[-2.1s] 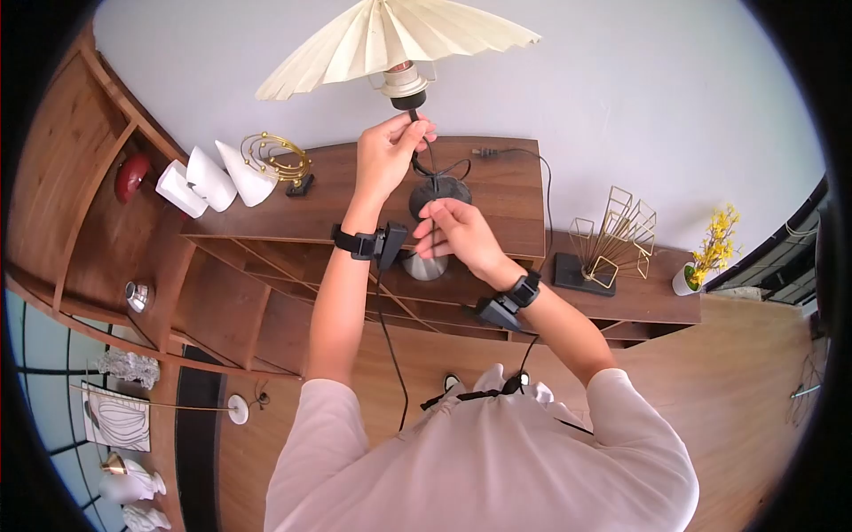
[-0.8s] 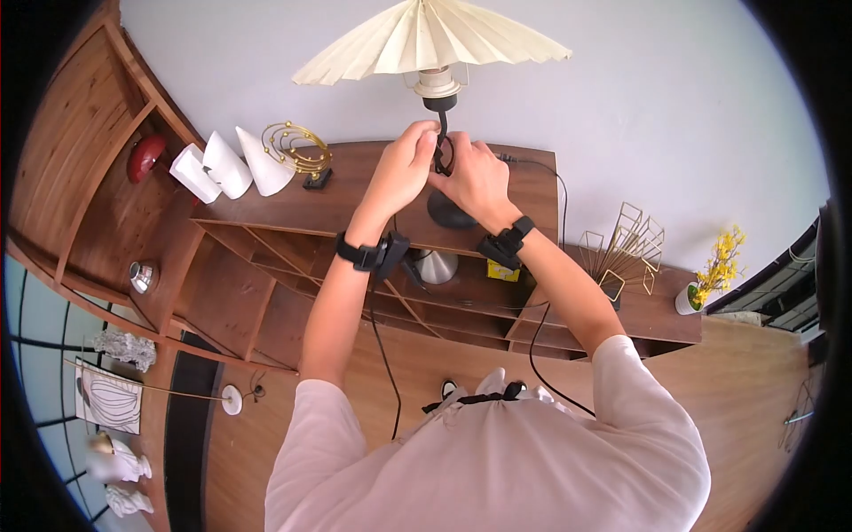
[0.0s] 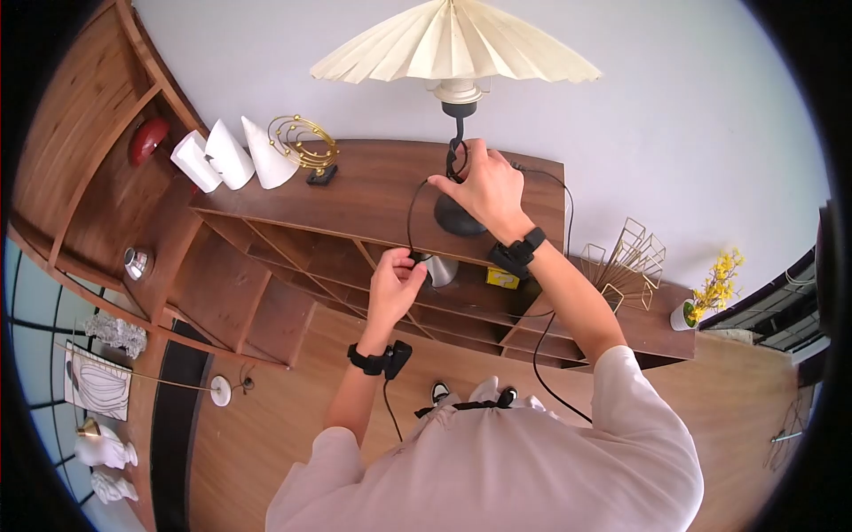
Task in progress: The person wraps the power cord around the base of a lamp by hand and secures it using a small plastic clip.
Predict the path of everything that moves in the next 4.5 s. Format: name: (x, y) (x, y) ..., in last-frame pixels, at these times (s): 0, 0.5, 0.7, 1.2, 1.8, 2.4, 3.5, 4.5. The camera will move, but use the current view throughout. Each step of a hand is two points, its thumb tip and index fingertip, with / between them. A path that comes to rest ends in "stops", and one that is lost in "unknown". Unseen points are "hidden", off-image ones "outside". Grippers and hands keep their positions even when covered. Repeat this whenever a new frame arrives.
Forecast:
black power cord with inline switch: (415, 257) (404, 277) (337, 216) (394, 110) (426, 108) (498, 92) (539, 114) (542, 160)
left hand: (423, 264)/(407, 250) (398, 252)/(402, 252) (348, 212)/(339, 203) (400, 116)/(395, 103) (437, 118)/(436, 98) (407, 148)/(405, 128) (333, 184)/(330, 194) (378, 98)/(365, 101)
right hand: (438, 180)/(468, 155) (442, 175)/(469, 153) (442, 173)/(468, 153) (452, 180)/(466, 153) (449, 118)/(445, 99) (486, 94)/(491, 94) (536, 117)/(544, 119) (531, 164)/(536, 158)

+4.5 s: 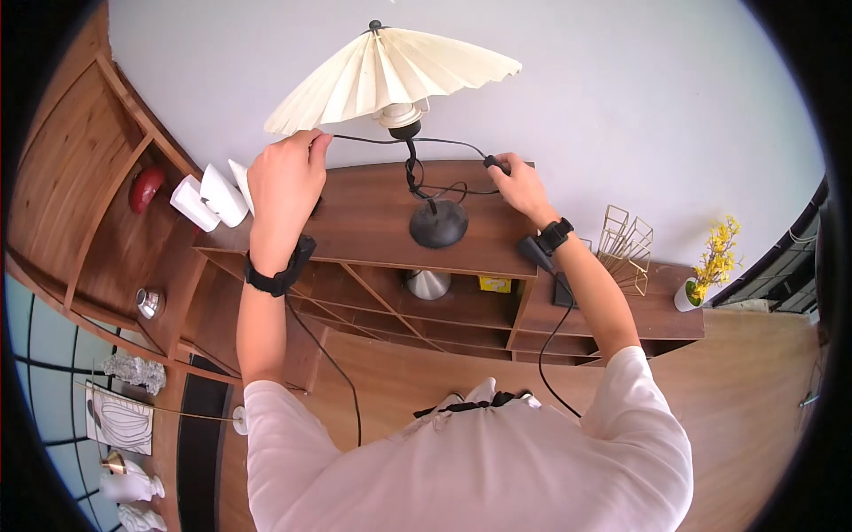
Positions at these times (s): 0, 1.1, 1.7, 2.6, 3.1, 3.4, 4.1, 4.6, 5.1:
table lamp with pleated cream shade: (405, 130) (405, 130) (408, 127) (403, 130) (402, 134) (401, 129) (380, 130) (396, 137) (394, 140)
black power cord with inline switch: (495, 164) (538, 219) (529, 230) (497, 280) (487, 288) (482, 287) (491, 280) (486, 289) (488, 293)
left hand: (324, 137)/(317, 140) (403, 131)/(415, 136) (421, 159)/(426, 139) (416, 155)/(431, 142) (415, 143)/(438, 153) (414, 140)/(424, 158) (397, 137)/(406, 154) (415, 144)/(423, 157) (411, 151)/(425, 166)
right hand: (494, 168)/(500, 161) (563, 180)/(550, 178) (531, 153)/(528, 161) (500, 121)/(496, 141) (668, 205)/(656, 200) (690, 276)/(676, 280) (730, 380)/(713, 382) (709, 385)/(683, 378) (702, 368)/(691, 351)

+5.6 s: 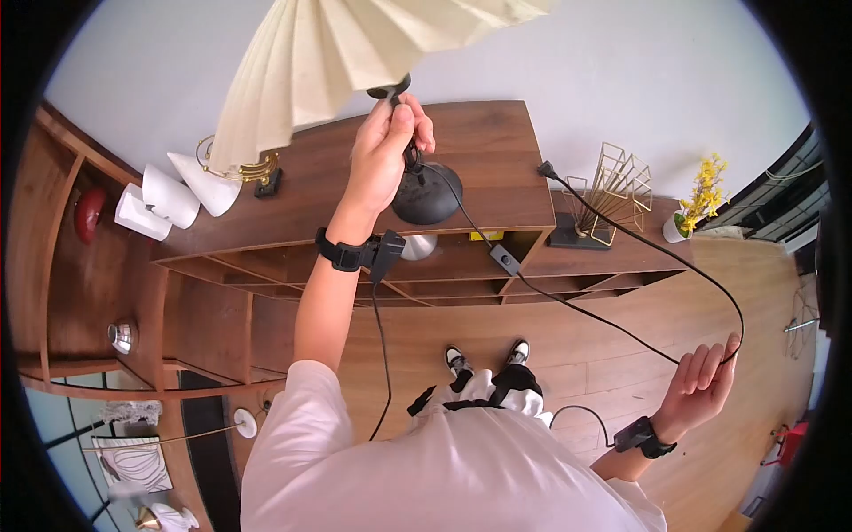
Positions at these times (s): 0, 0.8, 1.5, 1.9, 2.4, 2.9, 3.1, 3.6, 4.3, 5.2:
table lamp with pleated cream shade: (389, 86) (395, 72) (393, 70) (392, 70) (393, 69) (396, 72) (395, 71) (396, 68) (390, 77) (390, 77)
black power cord with inline switch: (505, 259) (518, 253) (463, 262) (451, 267) (439, 273) (432, 279) (433, 281) (433, 279) (430, 295) (431, 290)
left hand: (408, 104)/(421, 115) (414, 88)/(425, 99) (414, 89)/(427, 100) (413, 89)/(429, 101) (414, 88)/(428, 102) (414, 90)/(429, 103) (414, 89)/(430, 103) (416, 90)/(433, 102) (410, 150)/(373, 114) (405, 397)/(406, 359)
right hand: (733, 357)/(731, 340) (677, 368)/(664, 369) (521, 390)/(532, 371) (468, 396)/(474, 397) (442, 403)/(453, 405) (422, 422)/(428, 420) (421, 429)/(426, 427) (432, 422)/(438, 428) (432, 423)/(424, 411) (395, 391)/(401, 386)

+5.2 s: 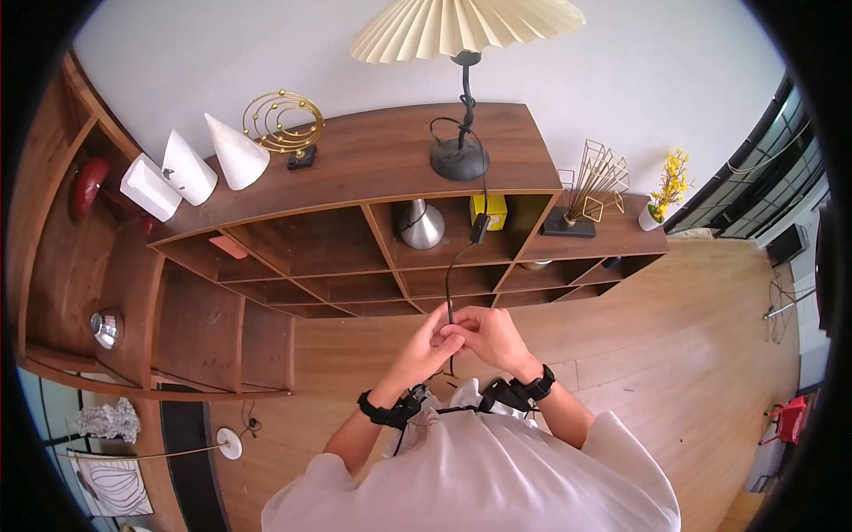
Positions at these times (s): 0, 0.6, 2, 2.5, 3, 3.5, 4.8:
table lamp with pleated cream shade: (466, 59) (466, 59) (475, 64) (493, 79) (492, 87) (479, 88) (475, 88)
black power cord with inline switch: (479, 229) (451, 231) (428, 210) (461, 198) (453, 199) (455, 203) (430, 174)
left hand: (458, 335)/(452, 303) (383, 316)/(397, 311) (348, 315)/(355, 305) (371, 301)/(373, 290) (336, 273)/(339, 268) (314, 283)/(318, 275) (261, 170)/(273, 163)
right hand: (450, 328)/(452, 327) (480, 196)/(491, 184) (473, 91)/(480, 85) (498, 89)/(491, 71) (509, 101)/(495, 84) (500, 103)/(483, 90) (469, 127)/(485, 108)

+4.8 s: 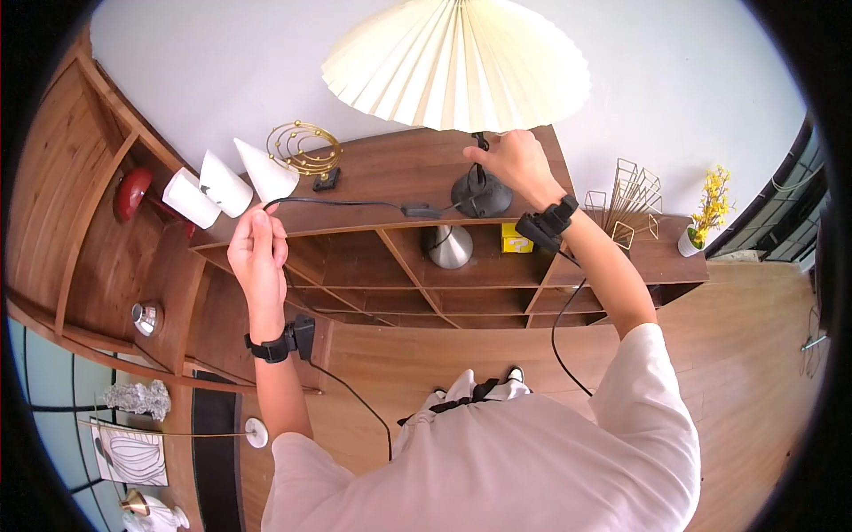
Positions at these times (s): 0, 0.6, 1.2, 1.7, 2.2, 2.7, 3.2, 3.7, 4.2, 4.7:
table lamp with pleated cream shade: (474, 114) (476, 111) (468, 101) (442, 95) (438, 101) (427, 101) (426, 108) (420, 126) (421, 118) (421, 116)
black power cord with inline switch: (421, 210) (430, 221) (444, 213) (430, 198) (420, 193) (411, 180) (405, 174) (403, 194) (413, 174) (420, 160)
left hand: (258, 212)/(273, 202) (268, 219)/(283, 209) (286, 236)/(299, 226) (279, 220)/(287, 214) (279, 237)/(287, 235) (276, 233)/(283, 231) (269, 230)/(272, 229) (238, 227)/(235, 216) (256, 140)/(252, 140) (350, 126)/(351, 114)
right hand: (471, 156)/(491, 134) (478, 155)/(488, 150) (466, 155)/(468, 150) (449, 160)/(441, 156) (443, 172)/(432, 174) (415, 154)/(408, 122) (413, 124)/(413, 133) (407, 148)/(395, 153) (409, 141)/(393, 144) (409, 140)/(393, 135)

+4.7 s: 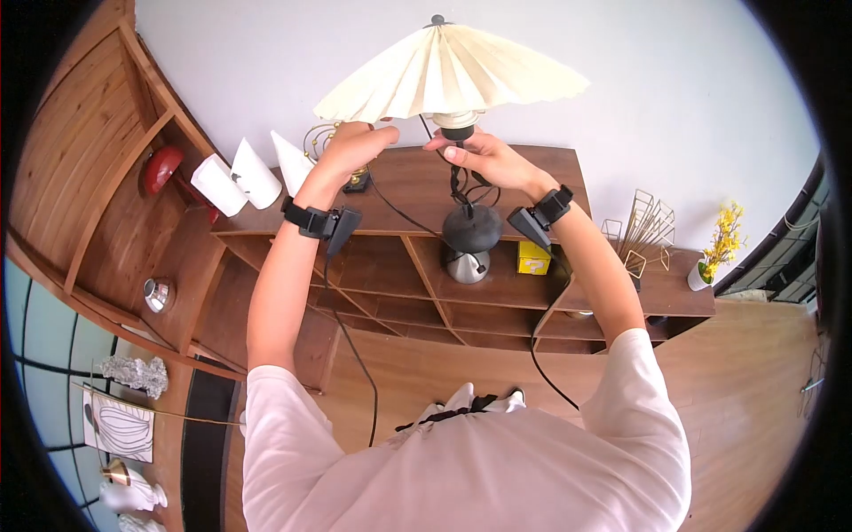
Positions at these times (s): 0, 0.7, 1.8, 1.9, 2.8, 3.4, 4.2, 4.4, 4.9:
black power cord with inline switch: (453, 173) (468, 177) (466, 182) (463, 181) (492, 151) (515, 154) (520, 216) (519, 225) (565, 202)
left hand: (391, 133)/(392, 122) (383, 122)/(371, 133) (469, 191)/(444, 168) (472, 178)/(449, 158) (463, 164)/(455, 149) (465, 166)/(456, 150) (464, 165)/(457, 151) (464, 164)/(453, 146) (458, 153)/(455, 142)
right hand: (445, 152)/(431, 146) (445, 152)/(429, 160) (450, 155)/(458, 161) (449, 154)/(464, 159) (486, 129)/(487, 124) (521, 160)/(526, 165) (527, 242)/(504, 213) (536, 287)/(506, 226) (590, 228)/(583, 219)

